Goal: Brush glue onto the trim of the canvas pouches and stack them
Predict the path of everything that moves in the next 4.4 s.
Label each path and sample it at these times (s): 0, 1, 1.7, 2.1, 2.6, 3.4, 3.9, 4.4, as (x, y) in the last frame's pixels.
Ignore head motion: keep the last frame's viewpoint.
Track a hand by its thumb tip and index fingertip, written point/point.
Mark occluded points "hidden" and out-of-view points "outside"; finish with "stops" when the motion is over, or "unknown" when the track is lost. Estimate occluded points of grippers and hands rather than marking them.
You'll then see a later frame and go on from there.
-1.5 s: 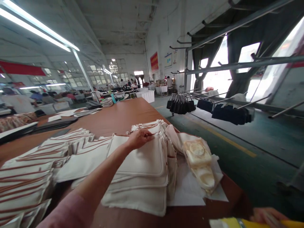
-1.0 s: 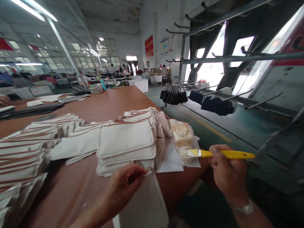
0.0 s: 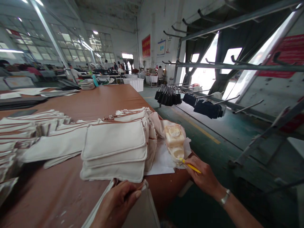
yellow-handled glue brush: (191, 167) (181, 174) (199, 177) (197, 190) (185, 194) (200, 183) (172, 181) (164, 177)
cream canvas pouch with brown trim: (131, 210) (137, 226) (120, 203) (126, 189) (129, 187) outside outside outside
left hand: (141, 190)/(140, 197) (145, 199)/(144, 205) (144, 218)/(145, 215) outside/(146, 217) outside/(143, 218) (105, 186)/(104, 187) (124, 196)/(119, 197) (130, 215)/(132, 207)
right hand: (187, 164)/(184, 163) (179, 171)/(177, 175) (193, 171)/(191, 177) (183, 186)/(183, 196) (181, 187)/(182, 198) (198, 173)/(204, 186) (169, 176)/(173, 179) (158, 174)/(157, 176)

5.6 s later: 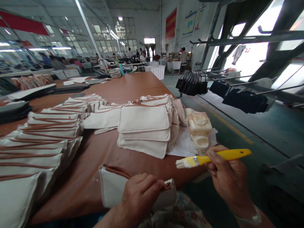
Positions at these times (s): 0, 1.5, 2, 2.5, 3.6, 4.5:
yellow-handled glue brush: (214, 158) hidden hidden (231, 143) (217, 149) (212, 142)
cream canvas pouch with brown trim: (135, 190) (84, 165) (97, 122) stops
cream canvas pouch with brown trim: (144, 118) (144, 118) (144, 118) (142, 116) hidden (149, 161)
left hand: (161, 188)/(163, 187) (94, 143)/(89, 144) (119, 92)/(121, 92) (159, 106)/(156, 107) unknown

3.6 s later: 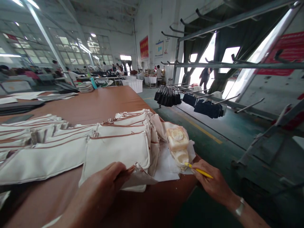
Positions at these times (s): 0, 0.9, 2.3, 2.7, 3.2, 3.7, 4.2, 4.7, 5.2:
yellow-handled glue brush: (199, 170) (191, 177) (216, 217) (204, 221) (236, 211) (216, 197) (203, 189) (174, 183) (163, 185)
cream canvas pouch with brown trim: hidden (120, 223) (110, 227) (132, 215) (139, 227) outside outside outside outside
right hand: (195, 172)/(190, 169) (187, 175)/(185, 175) (206, 200)/(207, 212) (193, 206)/(194, 221) (223, 201)/(224, 210) unknown

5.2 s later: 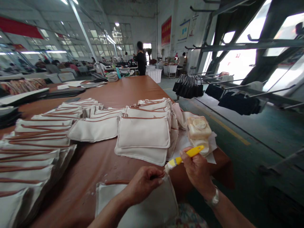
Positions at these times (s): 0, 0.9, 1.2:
yellow-handled glue brush: (184, 157) (202, 186) (197, 187)
right hand: (183, 152)/(182, 157) (190, 181)/(188, 184) (191, 180)/(189, 186)

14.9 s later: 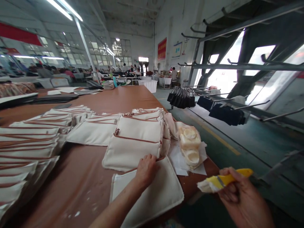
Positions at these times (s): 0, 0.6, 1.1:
yellow-handled glue brush: (225, 181) (237, 184) (230, 187)
cream canvas pouch with brown trim: (148, 192) (147, 194) (146, 200)
left hand: (158, 165)/(156, 164) (155, 177)/(157, 180) (163, 164)/(159, 164)
right hand: (229, 168)/(226, 175) (240, 172)/(240, 181) (235, 175)/(231, 182)

